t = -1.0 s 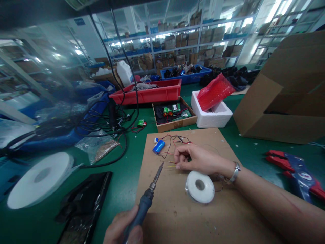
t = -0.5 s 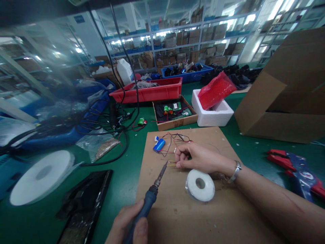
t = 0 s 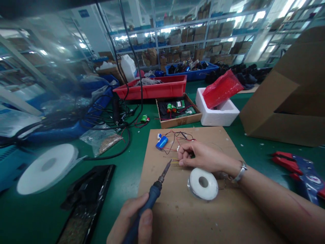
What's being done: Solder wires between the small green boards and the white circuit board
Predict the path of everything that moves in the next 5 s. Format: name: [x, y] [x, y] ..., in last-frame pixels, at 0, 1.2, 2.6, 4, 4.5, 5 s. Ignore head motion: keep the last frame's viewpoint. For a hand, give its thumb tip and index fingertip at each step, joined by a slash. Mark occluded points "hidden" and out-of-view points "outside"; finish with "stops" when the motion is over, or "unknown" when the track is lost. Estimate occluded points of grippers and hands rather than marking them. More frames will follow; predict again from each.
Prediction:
blue-handled soldering iron: hidden [154, 194] [150, 191] hidden hidden outside
right hand: [179, 165]/[182, 164] [179, 166]/[181, 164] [179, 165]/[181, 164] [199, 140]/[198, 130] [226, 128]/[226, 124] [228, 130]/[229, 122]

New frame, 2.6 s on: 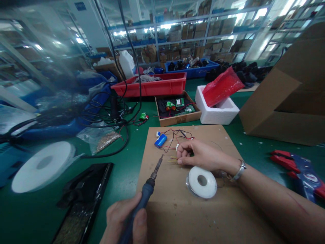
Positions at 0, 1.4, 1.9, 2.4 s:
right hand: [178, 163]/[180, 162] [199, 138]/[198, 128] [226, 126]/[226, 122] [228, 128]/[229, 120]

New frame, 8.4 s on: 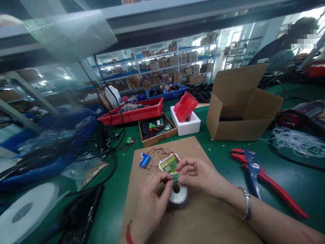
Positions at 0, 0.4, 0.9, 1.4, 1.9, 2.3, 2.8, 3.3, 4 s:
white-framed circuit board with wires and battery: [170, 164] [170, 164] [170, 164] [170, 164] [170, 164] [170, 164] [169, 168] [184, 167] [187, 174]
small green board: [175, 178] [175, 178] [178, 178] [179, 180] [169, 183] stops
left hand: [171, 182]/[173, 182] [173, 184]/[174, 179] [176, 186]/[178, 178] [175, 185]/[179, 178] [169, 186]/[169, 181] [168, 189]/[168, 179] [151, 180]/[155, 176] [181, 203]/[179, 197] [177, 199]/[178, 193]
right hand: [176, 182]/[177, 172] [176, 182]/[172, 178] [177, 181]/[177, 174] [179, 183]/[180, 181] [180, 181]/[180, 177] [175, 186]/[177, 182] [168, 164]/[167, 165] [180, 152]/[181, 160] [180, 171]/[180, 176]

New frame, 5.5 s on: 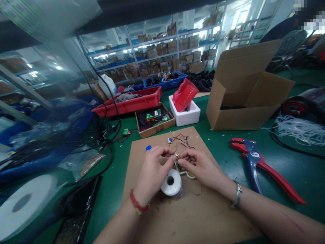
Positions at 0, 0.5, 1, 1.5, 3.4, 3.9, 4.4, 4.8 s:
white-framed circuit board with wires and battery: [185, 166] [182, 163] [181, 162] [187, 163] hidden hidden [184, 160] [186, 157]
dark-handled wire cutters: hidden hidden hidden hidden hidden hidden [240, 167] [202, 173]
left hand: [174, 156]/[174, 155] [177, 151]/[176, 155] [186, 148]/[180, 150] [183, 155]/[180, 153] unknown
right hand: [178, 161]/[177, 163] [179, 157]/[178, 159] [181, 149]/[179, 147] [181, 152]/[182, 157] outside unknown

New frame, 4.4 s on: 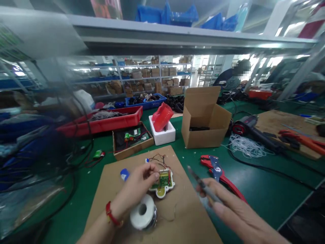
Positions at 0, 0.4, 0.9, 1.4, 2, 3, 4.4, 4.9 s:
dark-handled wire cutters: [202, 185] [173, 196] [170, 194] [172, 194] [176, 196] [182, 195] hidden hidden
left hand: [160, 173]/[159, 177] [156, 174]/[155, 176] [157, 181]/[157, 180] [158, 183]/[158, 183] [156, 183]/[156, 183] [161, 170]/[164, 179] unknown
right hand: [205, 207]/[197, 203] [173, 204]/[166, 201] [171, 201]/[169, 206] [174, 201]/[178, 212] [180, 198]/[179, 211] [187, 203]/[180, 207] unknown

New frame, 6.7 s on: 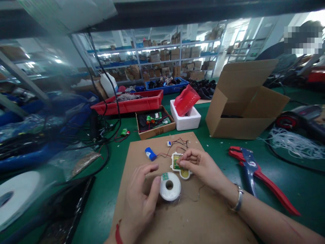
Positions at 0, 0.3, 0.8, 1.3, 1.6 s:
small green board: [165, 177] [165, 177] [165, 175] [171, 174] [169, 177]
left hand: [157, 177]/[157, 167] [156, 177]/[157, 168] [163, 184]/[166, 180] [165, 192]/[172, 180] [159, 192]/[166, 180]
right hand: [178, 162]/[182, 161] [180, 159]/[181, 161] [175, 171]/[176, 174] stops

